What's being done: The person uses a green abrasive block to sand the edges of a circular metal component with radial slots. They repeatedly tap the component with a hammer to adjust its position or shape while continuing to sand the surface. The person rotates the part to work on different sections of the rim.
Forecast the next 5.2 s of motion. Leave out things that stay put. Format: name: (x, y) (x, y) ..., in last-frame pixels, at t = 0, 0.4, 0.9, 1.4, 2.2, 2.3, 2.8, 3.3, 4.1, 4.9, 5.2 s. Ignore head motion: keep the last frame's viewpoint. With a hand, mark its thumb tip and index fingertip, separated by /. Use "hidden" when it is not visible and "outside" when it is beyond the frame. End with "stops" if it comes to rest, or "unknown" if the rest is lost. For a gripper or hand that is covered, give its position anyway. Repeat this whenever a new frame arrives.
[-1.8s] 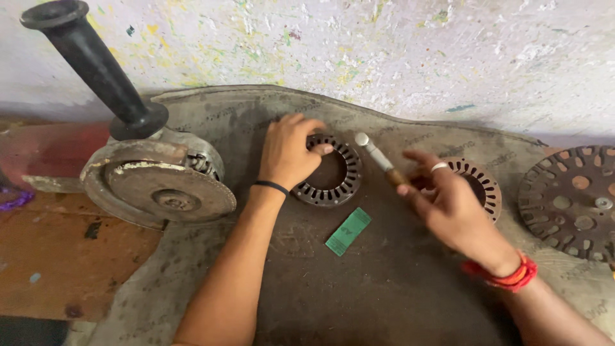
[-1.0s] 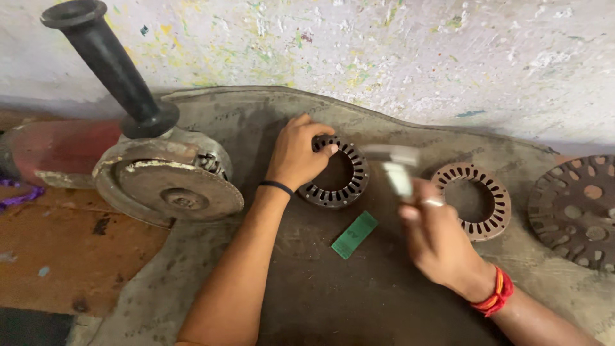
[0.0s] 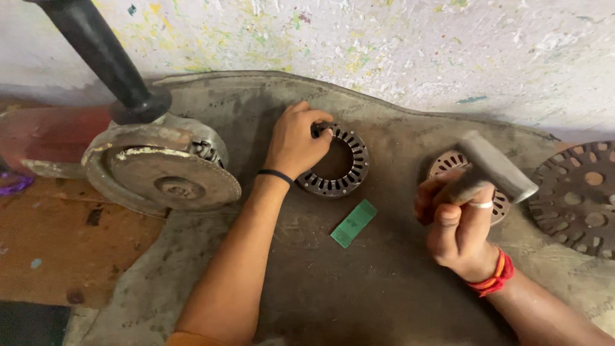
small hammer with wooden handle: (459, 192) (395, 187) (436, 186) (402, 176) (451, 173) stops
green abrasive strip: (354, 223) (354, 223) (354, 223) (354, 223) (350, 230) (351, 230) (383, 193) (366, 180) (357, 212) (360, 221) (360, 192)
left hand: (327, 131)/(328, 121) (323, 126)/(329, 122) (322, 127)/(329, 123) (327, 130)/(330, 124) (346, 130)/(343, 119) (346, 131)/(342, 119) (338, 123)/(333, 119) (341, 125)/(335, 121) (342, 125)/(336, 122) stops
right hand: (426, 194)/(424, 187) (392, 194)/(398, 195) (421, 193)/(417, 190) (402, 184)/(407, 186) (358, 249)/(350, 223) (359, 248)/(351, 221) (376, 206)/(370, 179) (355, 224)/(364, 173) (342, 236)/(350, 183) (366, 219)/(377, 192) (382, 183)/(393, 165)

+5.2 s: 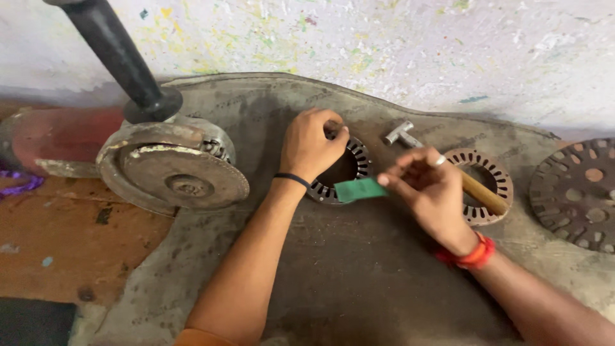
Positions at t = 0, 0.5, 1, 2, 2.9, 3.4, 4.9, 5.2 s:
green abrasive strip: (362, 189) (354, 183) (356, 179) (357, 188) (361, 186) (364, 186) (365, 179) (360, 172)
left hand: (343, 128)/(338, 125) (355, 185)/(354, 167) (360, 178)/(350, 155) (361, 183)/(348, 179) (363, 181)/(351, 177) (364, 182)/(353, 176) (363, 174)/(353, 168) (360, 171)/(349, 161)
right hand: (384, 180)/(394, 162) (400, 165)/(407, 149) (401, 166)/(410, 150) (397, 173)/(406, 153) (397, 171)/(407, 152) (392, 173)/(397, 174) (393, 171)/(397, 154) (393, 171)/(397, 154)

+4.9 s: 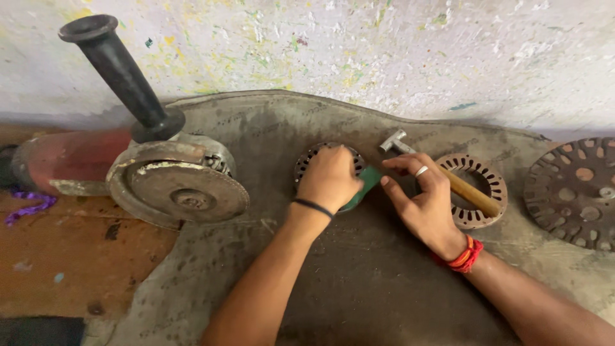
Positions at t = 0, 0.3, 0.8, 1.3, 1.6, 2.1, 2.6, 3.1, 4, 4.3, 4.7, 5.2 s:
green abrasive strip: (361, 187) (356, 181) (358, 195) (366, 179) (364, 185) (352, 193) (349, 164) (353, 168) (355, 182) (335, 187) (339, 217) (334, 204)
left hand: (359, 183)/(349, 177) (356, 180)/(345, 171) (357, 195)/(344, 183) (362, 183)/(346, 175) (360, 191)/(347, 176) (348, 201)/(335, 189) (348, 164)/(347, 154) (356, 172)/(358, 161) (351, 162)/(350, 156) (342, 157)/(341, 142) (336, 142)/(342, 131) (335, 121)/(330, 123)
right hand: (386, 179)/(390, 163) (387, 180)/(390, 163) (387, 182)/(390, 165) (385, 182)/(387, 166) (384, 183)/(386, 166) (378, 191)/(379, 175) (378, 191)/(378, 176) (386, 191)/(386, 184) (356, 206)/(360, 174) (364, 200)/(357, 186) (349, 229)/(340, 208) (347, 216)/(336, 191)

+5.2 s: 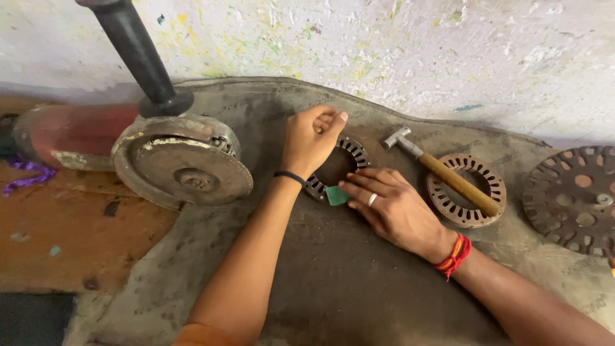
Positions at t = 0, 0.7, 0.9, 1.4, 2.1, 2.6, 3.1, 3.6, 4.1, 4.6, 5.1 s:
green abrasive strip: (340, 195) (337, 190) (334, 187) hidden hidden hidden hidden (376, 201) (397, 178) (388, 188) (378, 198)
left hand: (345, 115)/(340, 117) (332, 110)/(332, 115) (335, 113)/(332, 117) (338, 117)/(334, 118) (339, 119)/(336, 122) stops
right hand: (353, 208)/(343, 182) (332, 235)/(340, 183) (331, 237)/(333, 185) (343, 224)/(343, 182) (342, 221)/(353, 173) (350, 206)/(366, 171) (340, 220)/(357, 180) (335, 232)/(351, 189) (351, 200)/(364, 169) (353, 205)/(358, 180) (339, 225)/(352, 183)

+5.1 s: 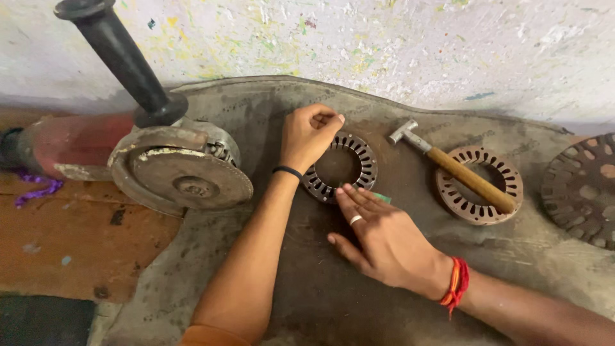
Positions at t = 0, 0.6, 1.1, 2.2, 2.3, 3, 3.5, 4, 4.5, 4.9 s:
green abrasive strip: (379, 198) (380, 202) hidden hidden (392, 188) (385, 191) (384, 190) (398, 167) (390, 169) (377, 172)
right hand: (338, 228)/(351, 183) (332, 240)/(351, 186) (339, 220)/(364, 171) (353, 203)/(364, 175) (346, 210)/(358, 177) (352, 207)/(349, 190) (357, 201)/(352, 194) (369, 187)/(362, 173) (364, 201)/(349, 185) (362, 203)/(351, 194)

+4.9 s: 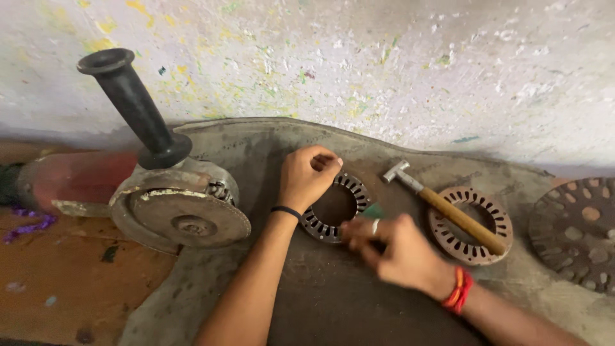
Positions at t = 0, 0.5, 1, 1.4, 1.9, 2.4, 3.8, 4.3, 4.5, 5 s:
green abrasive strip: (371, 213) (358, 216) (351, 232) (351, 223) (348, 233) (358, 212) (357, 225) (356, 221) (354, 222) (363, 212)
left hand: (338, 161)/(334, 160) (338, 161)/(334, 161) (338, 161)/(334, 161) (340, 161)/(335, 161) (348, 188)/(353, 169) (341, 179)/(346, 147) (340, 170)/(336, 158) (339, 168)/(335, 160) stops
right hand: (358, 243)/(347, 234) (357, 241)/(349, 237) (352, 238)/(355, 229) (340, 256)/(364, 214) (325, 286)/(356, 222) (340, 264)/(355, 215) (334, 286)/(348, 235) (332, 287)/(353, 220) (330, 289)/(351, 220) (335, 279)/(350, 212)

